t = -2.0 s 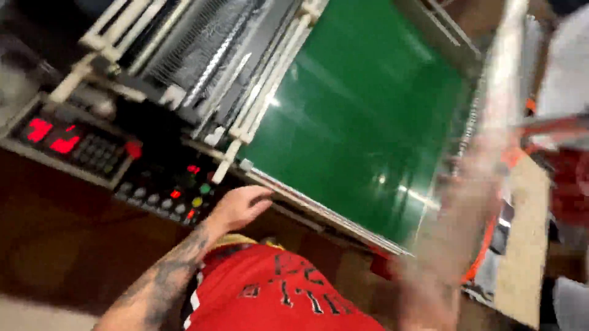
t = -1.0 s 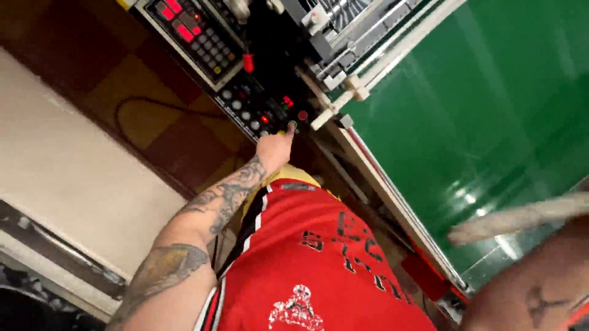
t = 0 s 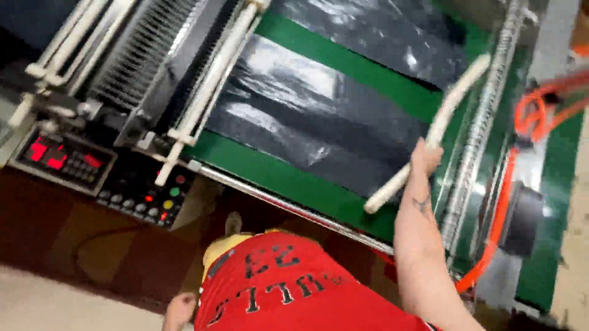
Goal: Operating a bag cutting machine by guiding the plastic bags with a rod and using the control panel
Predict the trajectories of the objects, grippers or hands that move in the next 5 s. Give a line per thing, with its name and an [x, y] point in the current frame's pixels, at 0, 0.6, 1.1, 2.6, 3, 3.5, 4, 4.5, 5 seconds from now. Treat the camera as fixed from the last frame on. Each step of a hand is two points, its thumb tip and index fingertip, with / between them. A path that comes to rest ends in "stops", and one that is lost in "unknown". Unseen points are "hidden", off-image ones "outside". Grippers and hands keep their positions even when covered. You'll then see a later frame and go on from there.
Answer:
long white wrapped rod: [434, 136] [278, 91] [262, 97] [372, 131] [285, 95] [304, 73] [408, 123] [277, 107] [254, 94]
left hand: [195, 295]/[197, 292] [289, 148]/[284, 132] [264, 158]/[255, 133] [356, 154]/[356, 130] [276, 145]/[269, 120] [312, 79]/[308, 60] [414, 122]/[411, 115] [275, 145]/[266, 122] [264, 109]/[250, 85]
right hand: [419, 138]/[429, 148] [315, 207]/[324, 190] [514, 245]/[557, 226] [400, 179]/[397, 174] [391, 175]/[384, 169] [377, 190]/[380, 165] [392, 188]/[389, 186] [385, 197]/[386, 180] [376, 192]/[377, 167]

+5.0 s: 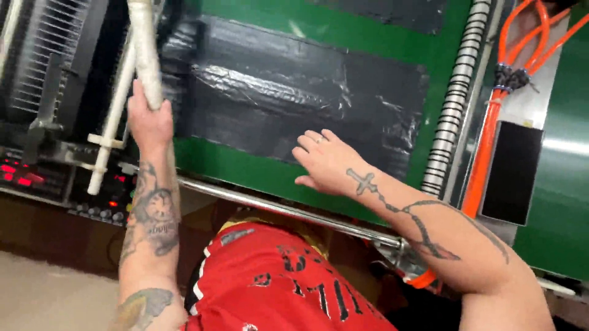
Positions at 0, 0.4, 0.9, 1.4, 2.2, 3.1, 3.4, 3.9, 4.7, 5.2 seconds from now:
long white wrapped rod: [152, 87] [319, 64] [287, 52] [150, 48] [356, 83] [165, 89] [158, 64] [375, 62] [173, 103] [207, 50]
left hand: [171, 102]/[142, 78] [325, 74]/[319, 60] [294, 56]/[290, 36] [163, 46]/[156, 30] [365, 77]/[357, 58] [182, 134]/[158, 112] [178, 92]/[150, 66] [375, 81]/[367, 65] [186, 148]/[161, 128] [222, 72]/[203, 47]
right hand: [298, 183]/[298, 151] [323, 171]/[327, 156] [317, 180]/[325, 166] [318, 179]/[325, 162] [327, 186]/[331, 176] [325, 185]/[329, 168] [308, 178]/[310, 155] [329, 175]/[333, 170] [319, 191]/[325, 171] [287, 180]/[286, 149]

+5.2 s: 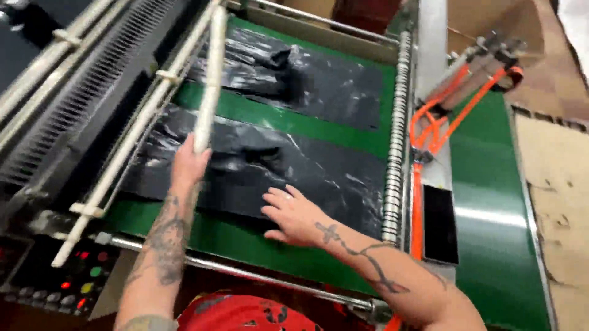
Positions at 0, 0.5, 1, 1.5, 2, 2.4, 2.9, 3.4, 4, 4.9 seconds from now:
long white wrapped rod: [202, 136] [322, 158] [178, 186] [151, 144] [329, 152] [240, 156] [147, 173] [220, 139] [278, 162] [165, 159]
left hand: [212, 152]/[199, 134] [325, 159]/[321, 153] [176, 224]/[162, 204] [159, 171]/[141, 152] [327, 163]/[321, 154] [241, 176]/[233, 157] [157, 206]/[137, 189] [225, 156]/[214, 139] [280, 169]/[274, 155] [173, 179]/[157, 160]
right hand: [268, 238]/[267, 211] [297, 244]/[305, 241] [294, 247]/[297, 230] [272, 237]/[272, 207] [297, 238]/[306, 228] [288, 244]/[293, 227] [287, 250]/[292, 232] [260, 245]/[257, 220] [287, 248]/[294, 240] [269, 251]/[270, 231]

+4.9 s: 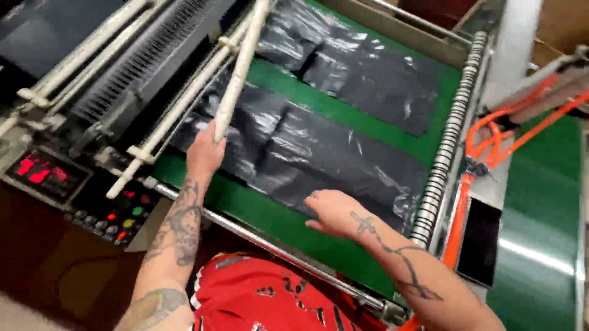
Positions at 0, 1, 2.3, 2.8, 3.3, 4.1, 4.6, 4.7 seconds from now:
long white wrapped rod: [224, 120] [280, 160] [237, 124] [222, 133] [215, 155] [239, 96] [337, 160] [315, 151]
left hand: [227, 140]/[216, 120] [282, 171]/[278, 154] [213, 195]/[201, 173] [208, 194]/[197, 174] [215, 183]/[206, 162] [242, 108]/[236, 93] [345, 161]/[345, 156] [318, 155]/[321, 146]
right hand: [307, 225]/[311, 206] [322, 234]/[331, 226] unknown

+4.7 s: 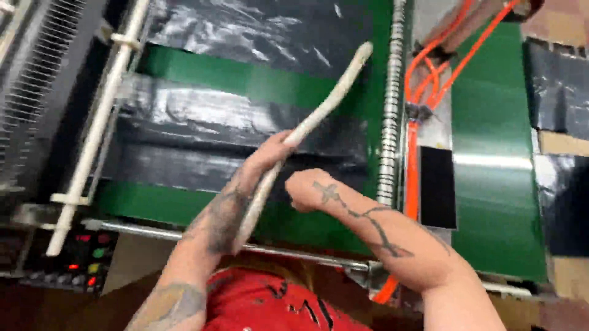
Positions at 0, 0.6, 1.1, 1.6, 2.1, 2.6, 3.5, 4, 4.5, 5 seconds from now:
long white wrapped rod: [294, 138] [180, 174] [169, 160] [194, 109] [298, 138] [176, 166] [300, 122] [223, 152] [131, 145] [234, 104]
left hand: [298, 142]/[298, 130] [189, 219]/[169, 202] [178, 209]/[157, 193] [205, 122]/[185, 108] [304, 140]/[298, 129] [182, 213]/[163, 199] [305, 136]/[292, 121] [214, 187]/[207, 164] [149, 177]/[123, 162] [240, 110]/[227, 96]
right hand: [294, 204]/[300, 195] [293, 207]/[288, 199] [289, 190]/[287, 187] [257, 205]/[252, 174] [291, 211]/[296, 201] [292, 205]/[293, 190] [306, 207]/[313, 195] [292, 209]/[297, 195] [287, 212]/[289, 193] [274, 206]/[264, 179]

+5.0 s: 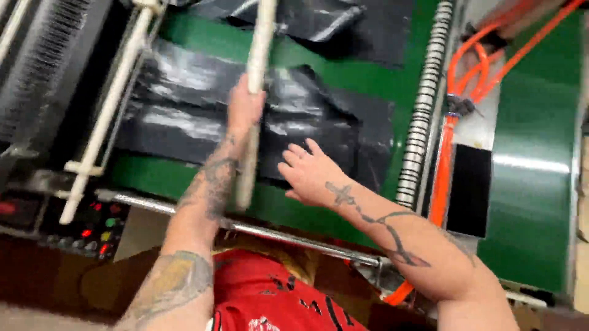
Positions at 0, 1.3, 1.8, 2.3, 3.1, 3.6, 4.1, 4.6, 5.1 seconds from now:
long white wrapped rod: [255, 83] [135, 110] [309, 89] [243, 112] [145, 83] [338, 114] [224, 127] [139, 115] [287, 105]
left hand: [261, 89]/[249, 74] [152, 136]/[125, 118] [305, 113]/[296, 99] [242, 135]/[233, 113] [160, 108]/[135, 89] [344, 122]/[337, 105] [212, 164]/[205, 141] [160, 147]/[132, 131] [295, 111]/[284, 98]
right hand: [290, 196]/[282, 166] [297, 188]/[297, 168] [288, 189]/[292, 168] [298, 194]/[301, 181] [272, 190]/[272, 166] [312, 196]/[317, 176] [306, 196]/[311, 179] [303, 199]/[308, 180] [302, 209]/[290, 180]

